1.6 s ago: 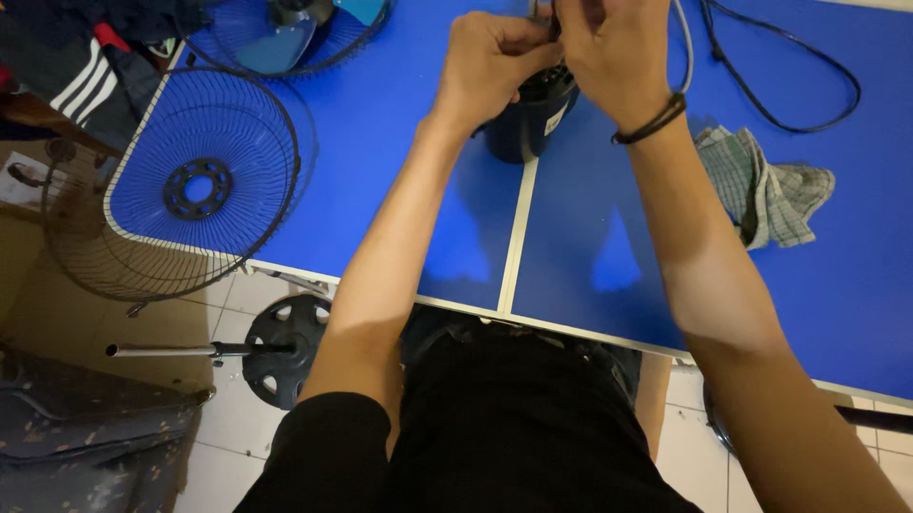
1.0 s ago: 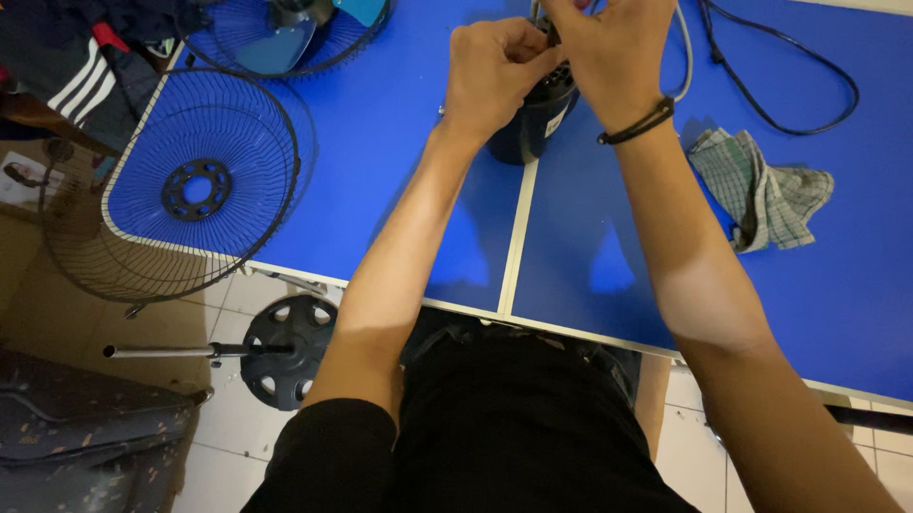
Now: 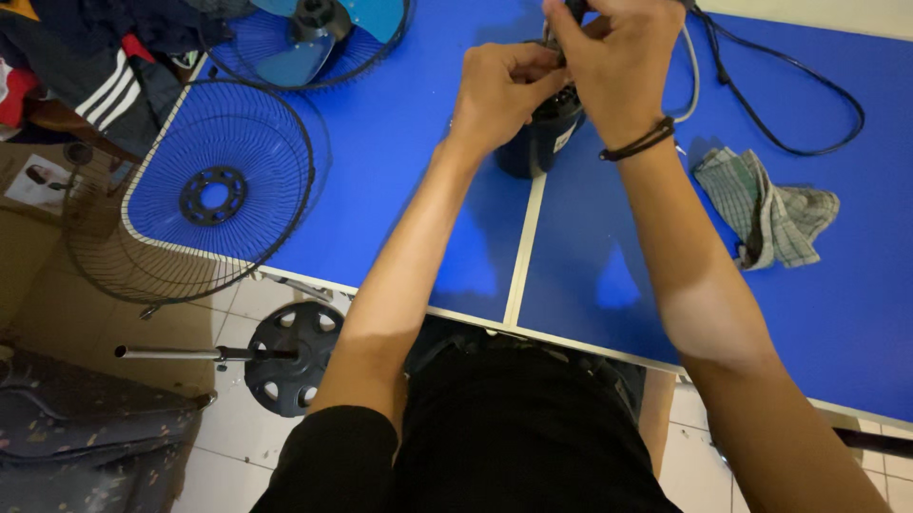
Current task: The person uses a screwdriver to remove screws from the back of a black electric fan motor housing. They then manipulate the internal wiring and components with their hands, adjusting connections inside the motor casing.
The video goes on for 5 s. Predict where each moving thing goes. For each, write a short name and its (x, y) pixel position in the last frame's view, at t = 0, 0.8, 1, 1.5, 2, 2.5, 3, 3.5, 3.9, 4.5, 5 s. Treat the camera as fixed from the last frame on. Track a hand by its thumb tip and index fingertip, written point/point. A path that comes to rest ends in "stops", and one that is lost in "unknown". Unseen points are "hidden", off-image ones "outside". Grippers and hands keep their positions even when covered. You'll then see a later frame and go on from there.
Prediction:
black-handled screwdriver: (575, 11) (568, 10) (566, 11) (569, 12) (557, 16) (565, 15) (633, 23) (638, 16) (626, 25) (623, 30) (634, 33)
left hand: (570, 71)/(567, 64) (563, 71)/(554, 72) (564, 71)/(549, 72) (564, 66)/(559, 46) (560, 68)/(562, 54) (567, 75)/(557, 57) (549, 37)/(533, 15) (572, 60)/(556, 75) (576, 82)/(548, 93) (577, 89)/(544, 102) (575, 93)/(544, 105)
right hand: (551, 3)/(565, 8) (552, 18)/outside (545, 9)/(584, 12) (541, 10)/(576, 13) (543, 22)/(556, 10) (551, 16)/(563, 9) outside outside outside (660, 4)/(640, 9) (688, 6)/outside

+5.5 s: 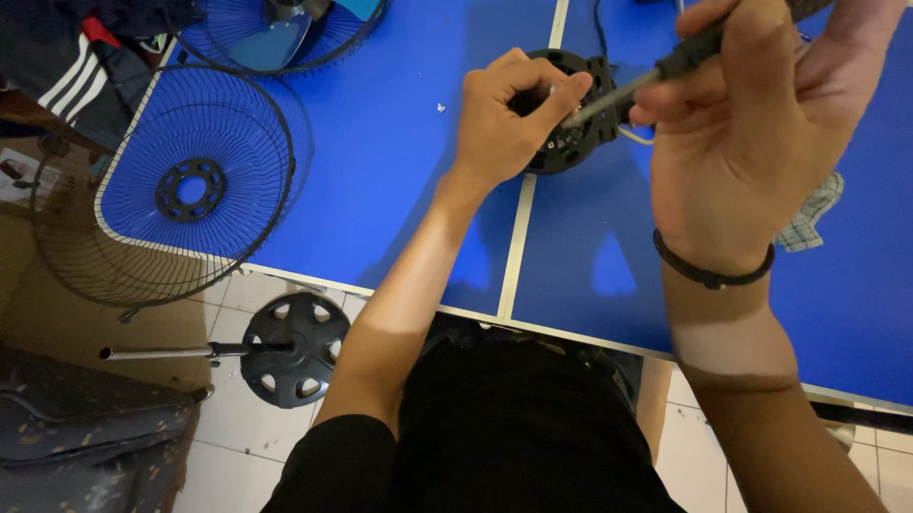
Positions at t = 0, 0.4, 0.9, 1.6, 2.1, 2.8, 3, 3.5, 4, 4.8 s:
black-handled screwdriver: (685, 57) (706, 72) (715, 81) (721, 85) (713, 92) (687, 82) (698, 44) (588, 28) (586, 19) (599, 16)
left hand: (584, 81)/(571, 101) (581, 78)/(567, 100) (578, 78)/(567, 100) (574, 77)/(563, 101) (573, 77)/(562, 101) (571, 71)/(560, 96) (573, 55)/(577, 64) (561, 14)/(568, 19) (554, 15)/(560, 4) (542, 8)/(566, 14)
right hand: (766, 16)/outside (791, 44)/(773, 17) (800, 38)/(777, 14) (799, 41)/(774, 30) (793, 40)/(766, 40) (749, 42)/outside (740, 9)/outside (589, 6)/(626, 1) (569, 24)/(608, 3) outside/(610, 5)

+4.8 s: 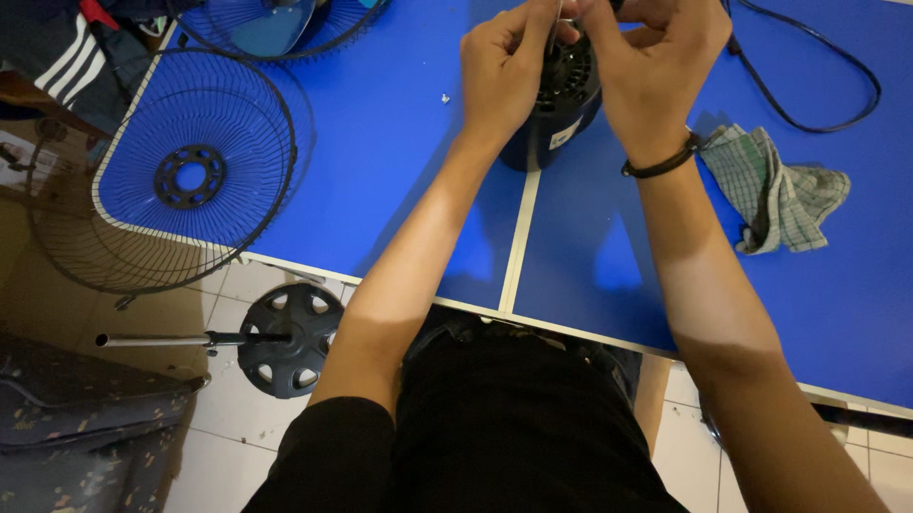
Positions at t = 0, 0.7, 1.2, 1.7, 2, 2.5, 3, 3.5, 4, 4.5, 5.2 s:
black-handled screwdriver: (606, 7) (588, 7) (587, 9) outside (594, 5) (580, 13) (573, 8) (583, 5) (581, 12) (585, 13) (593, 15)
black fan motor housing: (555, 103) (550, 111) (547, 113) (549, 108) (549, 108) (541, 117) (544, 110) (550, 101) stops
left hand: outside/(573, 5) outside/(562, 15) outside/(557, 26) outside/(563, 23) outside/(554, 15) outside/(549, 22) outside outside/(566, 7) stops
right hand: outside outside outside (580, 2)/outside outside (554, 10)/outside (559, 32)/outside outside outside outside outside/(637, 3)

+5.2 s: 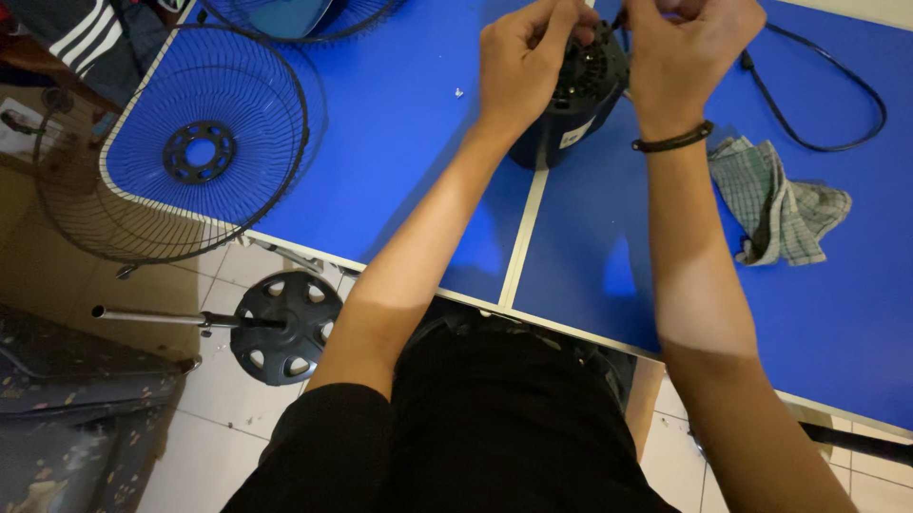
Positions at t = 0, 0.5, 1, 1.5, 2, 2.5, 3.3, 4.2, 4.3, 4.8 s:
black-handled screwdriver: (621, 19) (615, 19) (623, 2) outside outside outside outside outside outside (622, 15)
left hand: outside/(590, 8) outside/(591, 16) outside/(593, 16) outside/(590, 10) outside/(587, 24) outside/(586, 20) outside/(575, 24) outside outside outside/(587, 23)
right hand: outside/(665, 9) outside outside outside outside outside outside outside outside outside

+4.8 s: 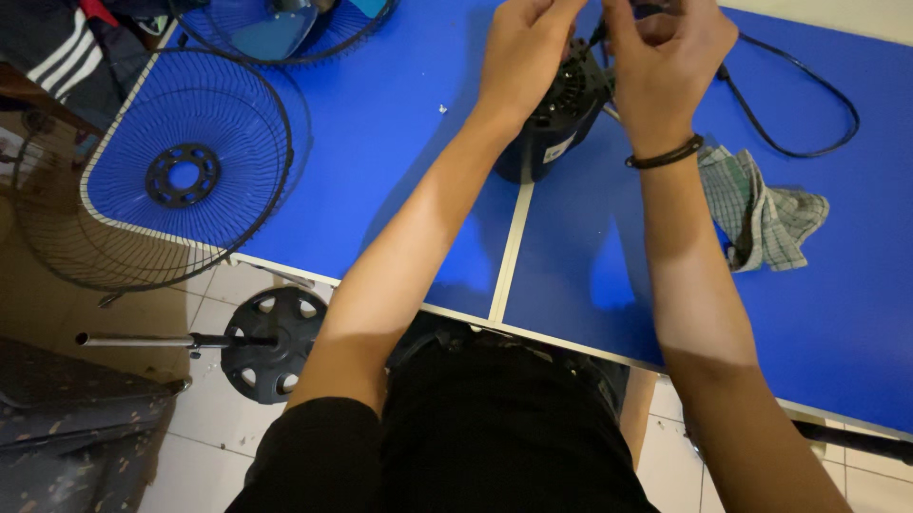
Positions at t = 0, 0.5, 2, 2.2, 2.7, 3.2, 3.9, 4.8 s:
black-handled screwdriver: (601, 29) (601, 29) (599, 28) (604, 22) (604, 21) (612, 10) (609, 15) (602, 13)
left hand: outside/(567, 35) outside/(563, 40) outside/(575, 34) outside/(571, 39) outside/(579, 34) outside (597, 35)/(596, 16) (598, 32)/(590, 14)

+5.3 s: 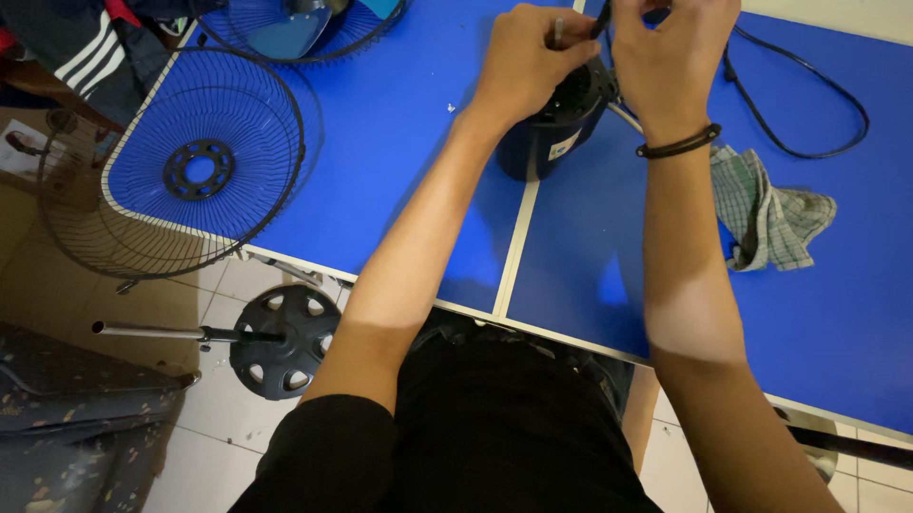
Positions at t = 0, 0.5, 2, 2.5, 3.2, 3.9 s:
black-handled screwdriver: (602, 19) (601, 21) outside outside (598, 1) (594, 15)
right hand: outside outside/(634, 6) outside outside outside outside

